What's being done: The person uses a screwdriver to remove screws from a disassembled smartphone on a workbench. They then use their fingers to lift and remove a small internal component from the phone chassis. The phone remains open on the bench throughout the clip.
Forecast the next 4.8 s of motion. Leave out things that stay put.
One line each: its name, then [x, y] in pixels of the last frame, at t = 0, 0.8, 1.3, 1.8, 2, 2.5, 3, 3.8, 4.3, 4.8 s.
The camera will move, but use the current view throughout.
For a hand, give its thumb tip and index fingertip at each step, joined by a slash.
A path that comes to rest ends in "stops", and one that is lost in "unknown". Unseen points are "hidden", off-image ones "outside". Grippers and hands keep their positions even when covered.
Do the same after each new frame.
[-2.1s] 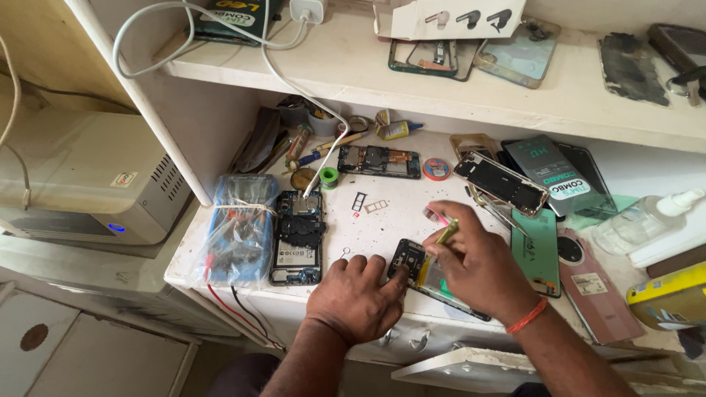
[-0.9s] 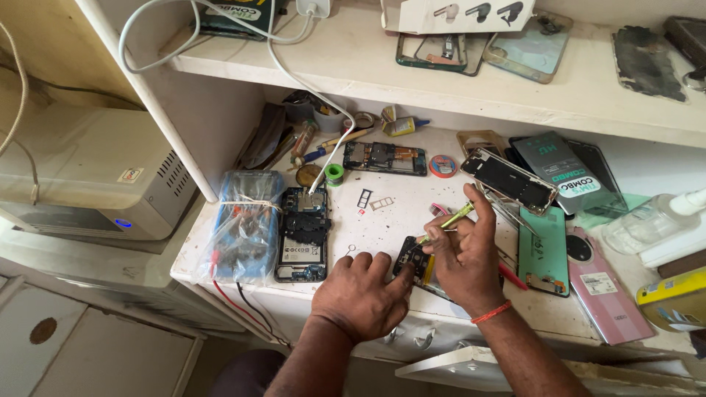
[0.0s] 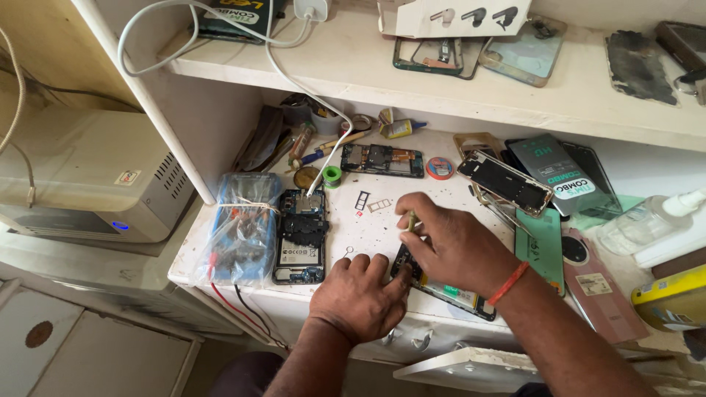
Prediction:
right hand: [403, 239]/[406, 211] [399, 237]/[407, 217] [400, 236]/[410, 201] [415, 235]/[408, 185] [411, 234]/[405, 192] [422, 230]/[414, 181] [411, 236]/[410, 200] [414, 236]/[403, 188] [416, 231]/[413, 185] [416, 232]/[418, 181]

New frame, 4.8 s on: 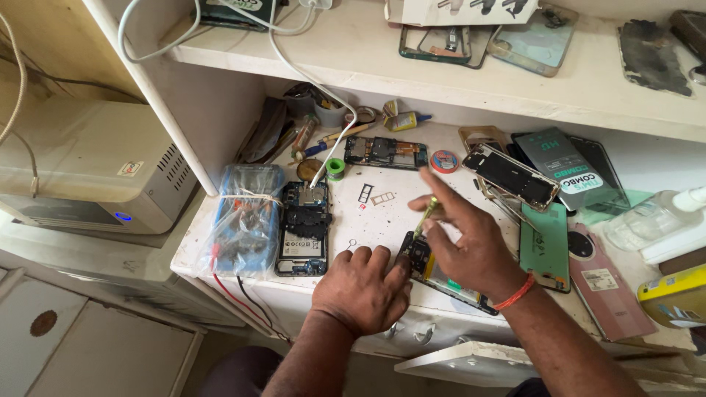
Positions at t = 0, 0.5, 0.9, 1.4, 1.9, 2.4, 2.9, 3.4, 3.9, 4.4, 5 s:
yellow-green precision screwdriver: [426, 216] [432, 214] [440, 210] [433, 237] [417, 240] [415, 238] [444, 230] [439, 228] [429, 224] [427, 226] [422, 224]
left hand: [402, 291]/[400, 260] [402, 289]/[385, 269] [402, 288]/[382, 273] [402, 290]/[385, 273] [402, 290]/[386, 273] [402, 291]/[387, 275] [402, 291]/[388, 270] stops
right hand: [420, 226]/[422, 174] [425, 227]/[429, 171] [426, 226]/[449, 165] [420, 244]/[427, 240] [414, 248]/[419, 243] [415, 241]/[422, 233] [436, 236]/[440, 225] [432, 233]/[435, 225] [426, 232]/[433, 226] stops

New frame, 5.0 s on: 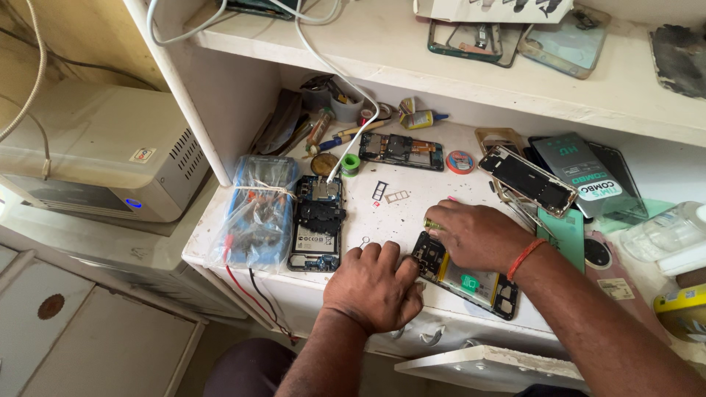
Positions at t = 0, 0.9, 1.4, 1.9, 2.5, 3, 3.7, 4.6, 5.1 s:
yellow-green precision screwdriver: [434, 225] [430, 232] [431, 227] [433, 227] [483, 197] [476, 218] [467, 219] [466, 219] [442, 213]
right hand: [436, 235]/[441, 230] [429, 240]/[425, 231] [425, 235]/[424, 226] [424, 235]/[424, 228] [493, 168]/[472, 185] [463, 211]/[515, 179] [450, 216]/[484, 185] [449, 217]/[480, 187] [427, 221]/[443, 175]

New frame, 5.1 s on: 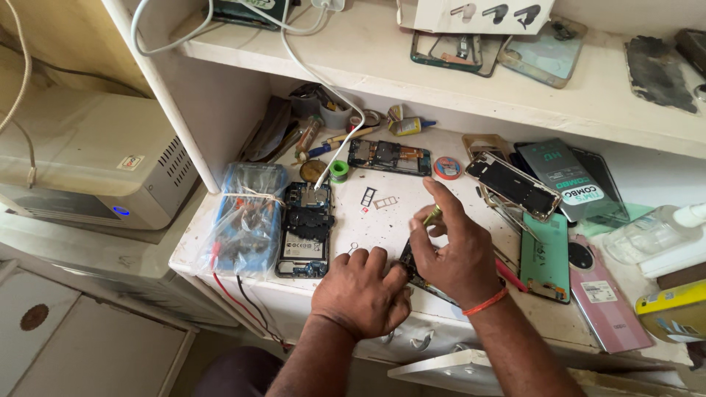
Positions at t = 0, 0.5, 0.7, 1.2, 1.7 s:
right hand: [415, 225]/[430, 181] [405, 223]/[418, 177] [410, 218]/[414, 176] [416, 223]/[423, 197] [404, 229]/[420, 186]

